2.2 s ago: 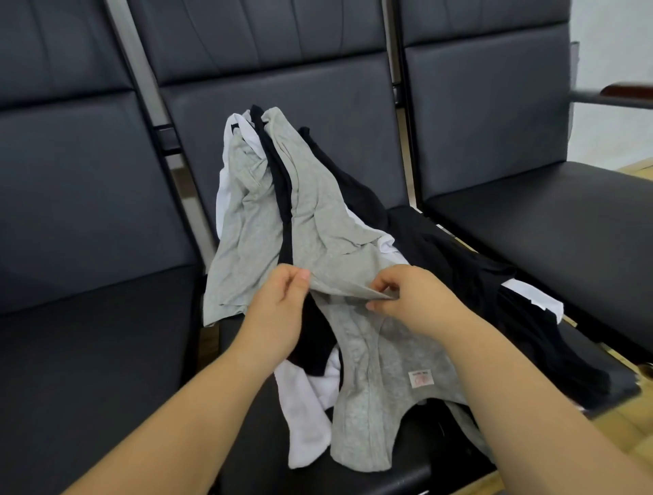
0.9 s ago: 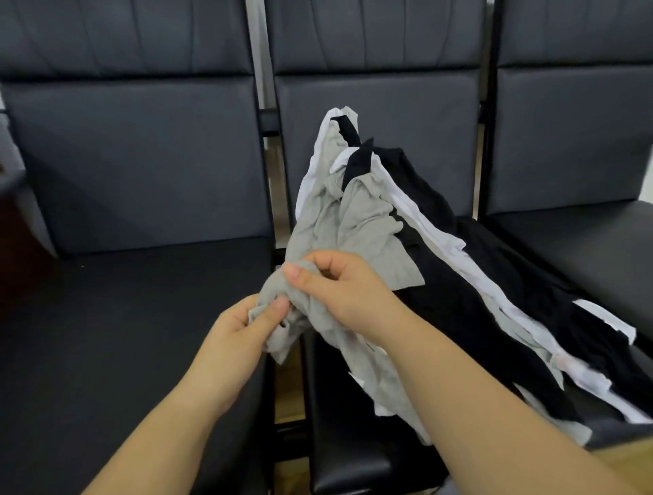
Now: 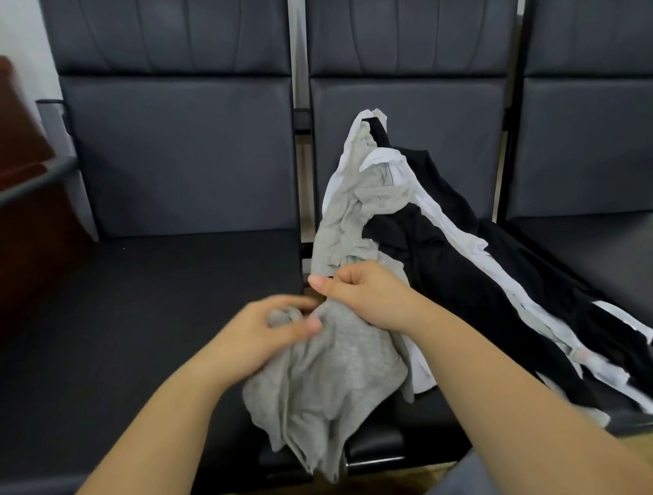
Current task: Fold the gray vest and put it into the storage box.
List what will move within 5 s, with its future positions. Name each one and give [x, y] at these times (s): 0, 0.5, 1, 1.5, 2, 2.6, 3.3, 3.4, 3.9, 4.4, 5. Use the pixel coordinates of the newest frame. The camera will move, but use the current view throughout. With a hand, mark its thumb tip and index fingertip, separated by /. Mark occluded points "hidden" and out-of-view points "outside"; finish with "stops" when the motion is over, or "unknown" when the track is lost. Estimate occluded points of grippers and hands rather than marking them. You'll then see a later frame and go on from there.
gray vest: [329, 367] [276, 345] [226, 431] [277, 462] [329, 492] outside outside outside [324, 489] outside [327, 470]
left hand: [327, 315]/[324, 313] [224, 292]/[244, 300] [157, 310]/[195, 355] [234, 379]/[241, 422] [315, 425]/[325, 400] [177, 339]/[178, 356] [271, 375]/[281, 406] [295, 379]/[303, 405] [350, 389]/[334, 404] [316, 392]/[323, 392] [280, 399]/[277, 393]
right hand: [304, 277]/[356, 290] [324, 355]/[324, 351] [238, 321]/[205, 365] [285, 329]/[272, 380] [315, 382]/[298, 409] [307, 487]/[298, 473] [327, 372]/[315, 373] [288, 398]/[292, 405] [355, 363]/[345, 387] [341, 389]/[337, 356] [351, 330]/[344, 343]

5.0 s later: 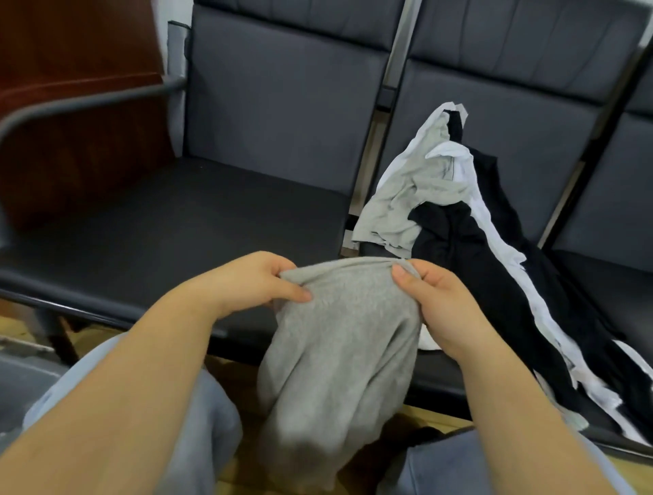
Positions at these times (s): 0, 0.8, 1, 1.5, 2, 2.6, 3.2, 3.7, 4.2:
gray vest: [339, 362] [339, 359] [332, 377] [325, 383] [343, 368] [347, 363] [353, 372] [331, 369] [304, 377]
left hand: [318, 299]/[315, 297] [342, 290]/[324, 306] [323, 293]/[312, 295] [346, 322]/[337, 320] [324, 280]/[321, 279] [352, 266]/[359, 258] [354, 267]/[363, 275] [348, 272]/[365, 288] [304, 237]/[321, 269]
right hand: [390, 267]/[378, 278] [417, 256]/[400, 272] [425, 276]/[411, 286] [331, 329]/[347, 332] [359, 341]/[351, 325] [365, 300]/[352, 292] [367, 289]/[371, 280] [356, 298]/[369, 284] [316, 369]/[325, 372]

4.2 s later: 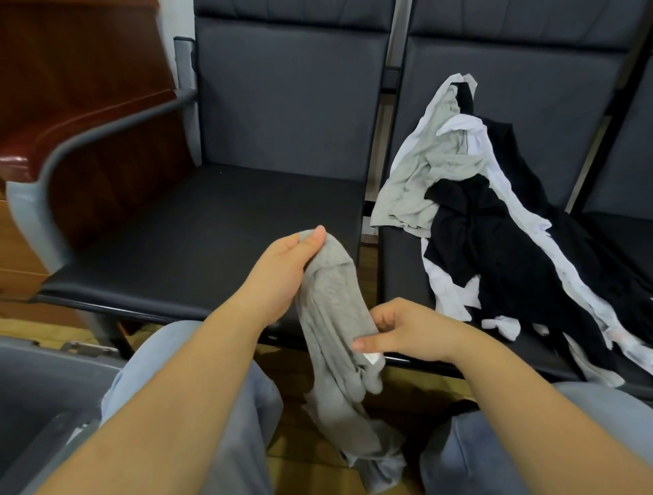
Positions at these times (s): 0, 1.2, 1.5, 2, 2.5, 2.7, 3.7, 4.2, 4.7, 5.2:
gray vest: [337, 352] [292, 326] [289, 310] [295, 308] [289, 270] [289, 270] [287, 297] [286, 300] [288, 312] [310, 309]
left hand: [324, 227]/[342, 254] [166, 192]/[177, 212] [174, 186]/[185, 201] [265, 252]/[248, 230] [264, 212]/[260, 189] [267, 207]/[260, 185] [204, 251]/[173, 251] [202, 240]/[202, 239] [157, 268]/[158, 260] [274, 254]/[272, 263]
right hand: [348, 345]/[356, 348] [397, 178]/[406, 205] [379, 178]/[381, 194] [313, 244]/[328, 216] [310, 205]/[317, 179] [313, 200]/[320, 189] [349, 245]/[363, 230] [339, 249]/[360, 260] [364, 270]/[401, 284] [356, 256]/[358, 269]

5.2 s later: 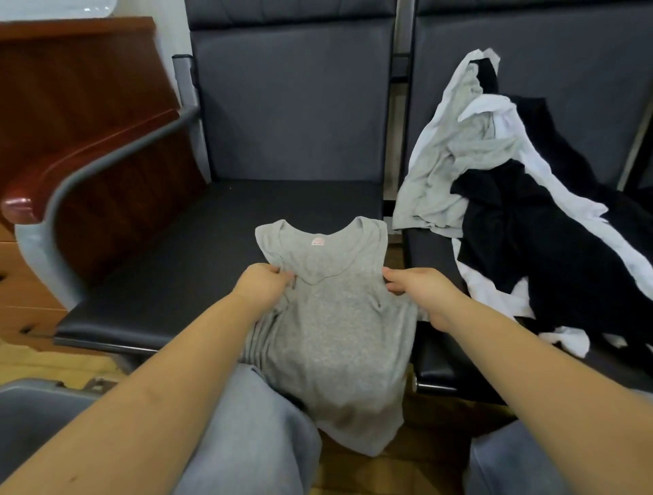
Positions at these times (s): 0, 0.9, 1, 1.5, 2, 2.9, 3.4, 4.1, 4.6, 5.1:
gray vest: [335, 332] [353, 342] [351, 345] [331, 373] [330, 373] [335, 378] [358, 345] [290, 284] [273, 247] [261, 236]
left hand: [289, 273]/[288, 284] [336, 259]/[332, 286] [332, 287]/[322, 300] [255, 283]/[263, 291] [224, 272]/[228, 273] [155, 208]/[180, 211] [52, 160]/[92, 178] outside [44, 122]/[48, 96] [102, 129]/[98, 111]
right hand: [381, 268]/[383, 281] [413, 250]/[412, 256] [413, 248]/[409, 253] [370, 342]/[357, 336] [418, 333]/[429, 323] [631, 277]/[502, 241] outside [651, 9]/[641, 0] [436, 83]/[434, 53] [382, 113]/[381, 96]

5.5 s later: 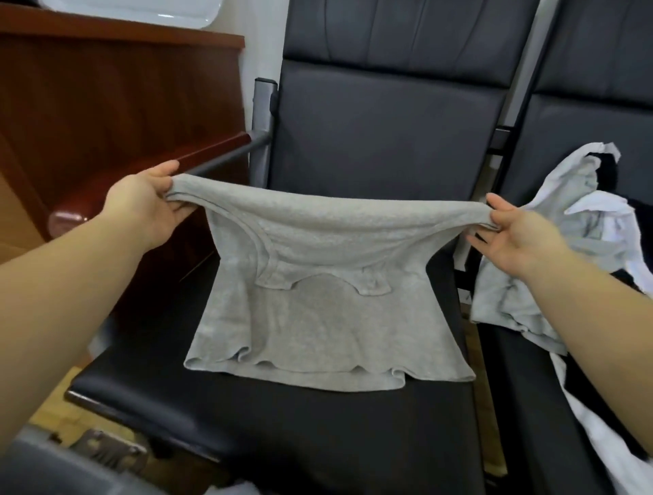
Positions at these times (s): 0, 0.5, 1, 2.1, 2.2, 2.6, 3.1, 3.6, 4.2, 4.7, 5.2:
gray vest: [326, 286] [325, 322] [314, 322] [318, 372] [321, 374] [342, 373] [396, 361] [382, 371] [392, 394] stops
left hand: [170, 190]/[180, 167] [179, 345]/[193, 347] [216, 362]/[188, 371] [143, 348]/[155, 327] [148, 330]/[159, 309] [261, 269]/[265, 254] [372, 271]/[366, 257] [395, 295]/[390, 270] [365, 381]/[379, 346] [349, 373]/[321, 369] [354, 369]/[344, 307]
right hand: [488, 218]/[481, 196] [469, 351]/[458, 353] [318, 359]/[326, 339] [168, 420]/[197, 429] [185, 409]/[210, 427] [350, 334]/[354, 344] [458, 314]/[471, 334] [426, 334]/[424, 313] [413, 403]/[428, 395] [439, 388]/[457, 384] [448, 383]/[453, 343]

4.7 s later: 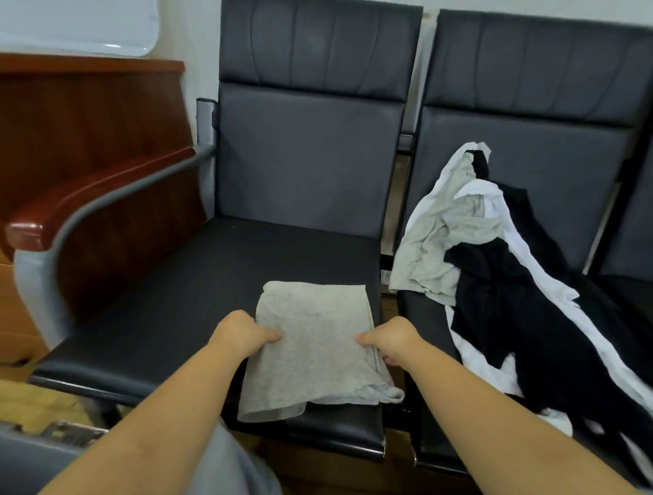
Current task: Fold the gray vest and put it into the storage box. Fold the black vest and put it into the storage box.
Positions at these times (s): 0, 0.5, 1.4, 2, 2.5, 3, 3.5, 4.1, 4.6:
gray vest: [316, 345] [317, 345] [315, 319] [168, 329] outside outside outside outside outside
left hand: [281, 335]/[260, 336] [282, 328]/[275, 283] [268, 314]/[268, 271] [88, 346]/[87, 286] outside outside outside outside outside
right hand: [353, 338]/[370, 336] [358, 333]/[366, 305] [365, 289]/[353, 260] [223, 285]/[206, 248] [56, 375]/[22, 346] outside outside outside outside

